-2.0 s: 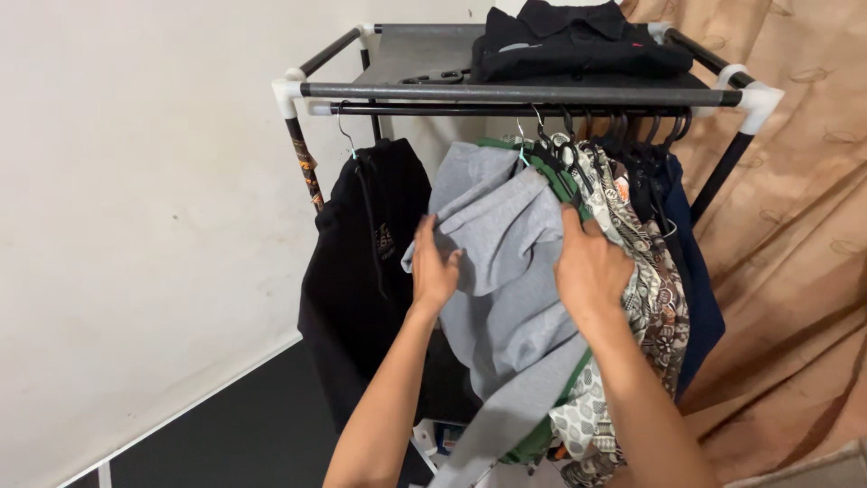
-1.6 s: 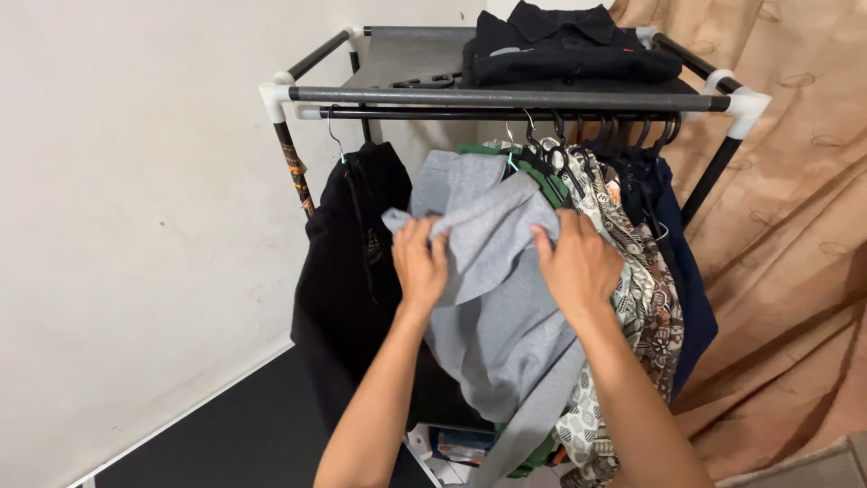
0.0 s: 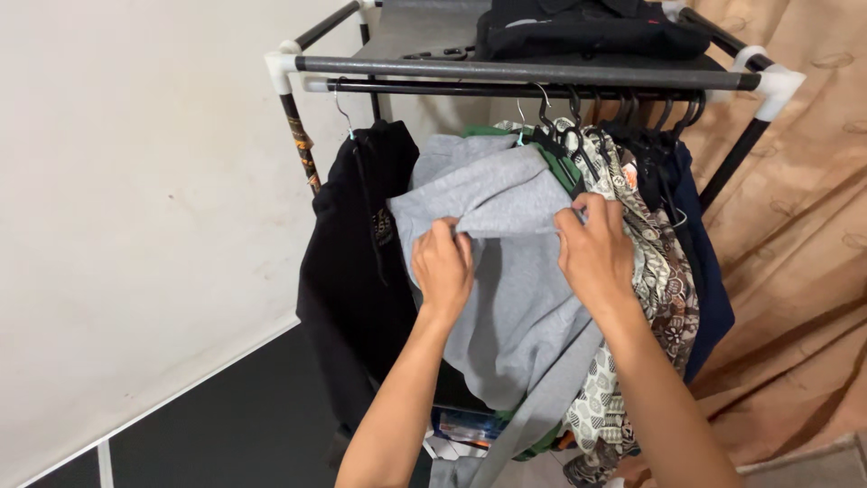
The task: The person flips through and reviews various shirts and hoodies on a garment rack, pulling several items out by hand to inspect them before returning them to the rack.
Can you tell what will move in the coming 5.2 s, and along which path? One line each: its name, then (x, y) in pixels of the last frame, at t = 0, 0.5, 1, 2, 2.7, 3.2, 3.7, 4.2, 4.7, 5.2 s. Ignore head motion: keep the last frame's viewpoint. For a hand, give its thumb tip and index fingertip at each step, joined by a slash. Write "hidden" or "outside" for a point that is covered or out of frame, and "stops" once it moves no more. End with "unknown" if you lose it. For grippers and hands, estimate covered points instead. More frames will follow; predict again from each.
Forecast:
gray hoodie: (508, 271) (500, 274) (496, 274) (501, 268) (503, 269) (500, 274) (505, 278) (492, 275) (488, 278) (484, 278)
left hand: (460, 234)/(454, 223) (480, 257)/(451, 239) (441, 267)/(453, 253) (469, 264)/(456, 239) (513, 166)/(506, 163) (498, 148)/(489, 150) (508, 244)/(515, 208) (481, 250)/(482, 217) (334, 233)/(296, 208) (326, 220)/(317, 218)
right hand: (559, 234)/(560, 226) (552, 237)/(553, 221) (544, 233)/(534, 223) (542, 203)/(546, 177) (537, 194)/(550, 195) (551, 211)/(564, 215) (543, 228)/(553, 221) (522, 225)/(528, 206) (463, 254)/(458, 225) (453, 226)/(451, 208)

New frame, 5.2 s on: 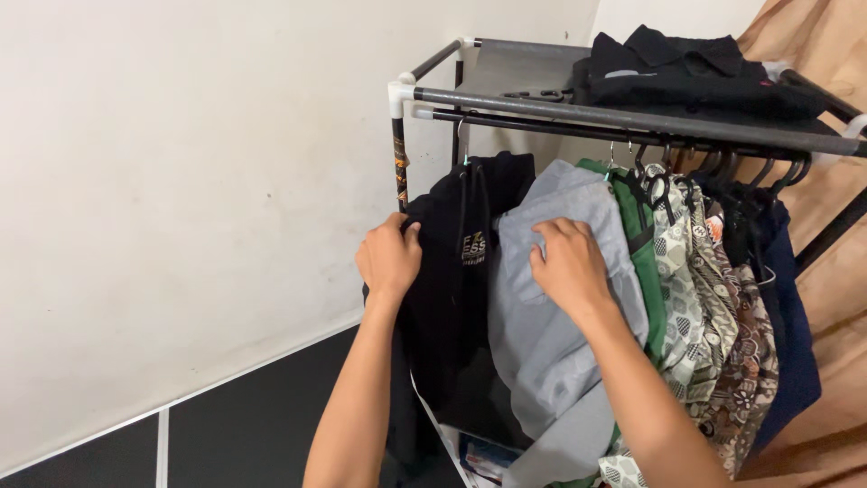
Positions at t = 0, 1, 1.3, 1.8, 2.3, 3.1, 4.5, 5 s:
gray hoodie: (562, 305) (505, 294) (478, 289) (455, 275) (455, 275) (458, 269) (467, 259) (475, 253)
black hoodie: (444, 282) (344, 263) stops
left hand: (415, 224)/(405, 221) (525, 301)/(508, 286) (429, 249)/(427, 246) (370, 243)/(370, 221) (391, 253)/(377, 252) (384, 311)/(369, 328) (346, 370)/(341, 365) (363, 395)/(345, 394)
right hand: (537, 248)/(538, 230) (542, 232)/(536, 209) (510, 238)/(506, 197) (479, 230)/(478, 178) (463, 248)/(470, 189) (411, 314)/(430, 242) (412, 310)/(424, 240) (417, 309)/(429, 244)

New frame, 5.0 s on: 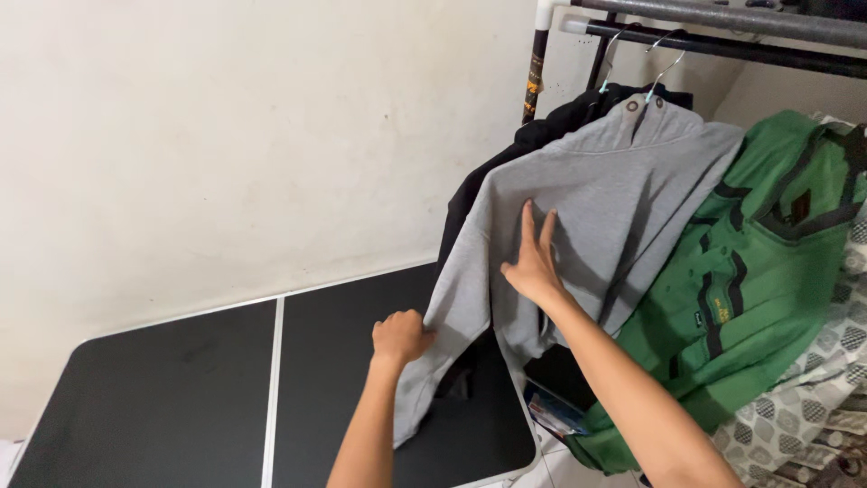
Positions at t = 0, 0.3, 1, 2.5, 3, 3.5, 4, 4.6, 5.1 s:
gray hoodie: (585, 217) (579, 219) (583, 217) (573, 239) (573, 239) (573, 239) (573, 239) (573, 239) (557, 230)
black hoodie: (467, 197) (467, 197) (455, 216) (468, 211) (439, 214) stops
left hand: (434, 335)/(417, 330) (433, 285)/(423, 259) (428, 283)/(408, 282) (450, 280)/(431, 245) (592, 284)/(594, 260) (775, 358)/(768, 311) (839, 404)/(866, 354) (679, 300)/(707, 297) (620, 219)/(638, 198)
right hand: (503, 265)/(532, 200) (487, 261)/(495, 248) (481, 266)/(499, 233) (509, 263)/(510, 256) (645, 260)/(651, 248) (813, 315)/(811, 300) outside (725, 270)/(726, 241) (660, 229)/(656, 217)

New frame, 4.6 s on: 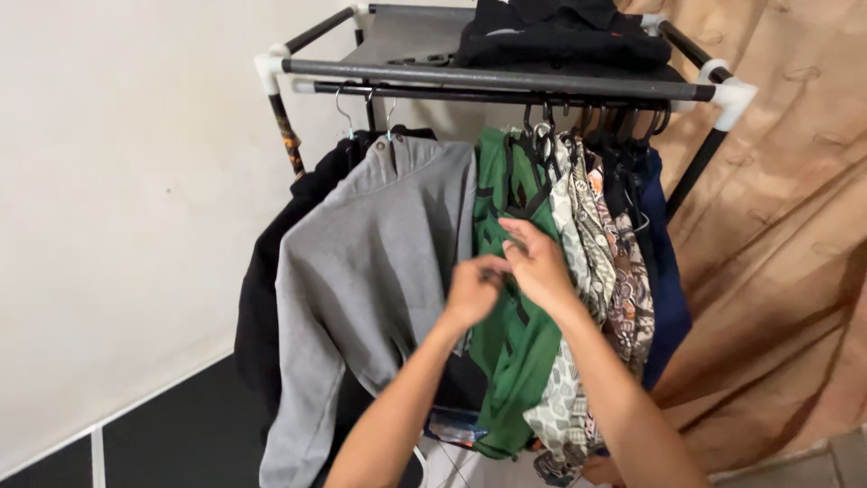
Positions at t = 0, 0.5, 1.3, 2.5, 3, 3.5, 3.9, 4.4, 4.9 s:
gray hoodie: (379, 264) (382, 252) (378, 230) (395, 269) (388, 258) (388, 258) (377, 256) stops
green shirt with black trim: (518, 291) (518, 291) (523, 252) (544, 281) (560, 288) (533, 276) (520, 281) stops
left hand: (493, 278)/(512, 268) (440, 223)/(448, 200) (422, 215)/(422, 187) (456, 219)/(462, 204) (444, 201)/(430, 178) (455, 210)/(453, 195) (455, 209)/(454, 199) (493, 245)/(499, 228) (558, 295)/(558, 268)
right hand: (505, 244)/(501, 220) (479, 219)/(475, 210) (461, 217)/(459, 210) (489, 222)/(516, 218) (507, 234)/(535, 225) (466, 240)/(468, 236) (459, 221)/(458, 212) (508, 248)/(501, 227) (576, 300)/(571, 284)

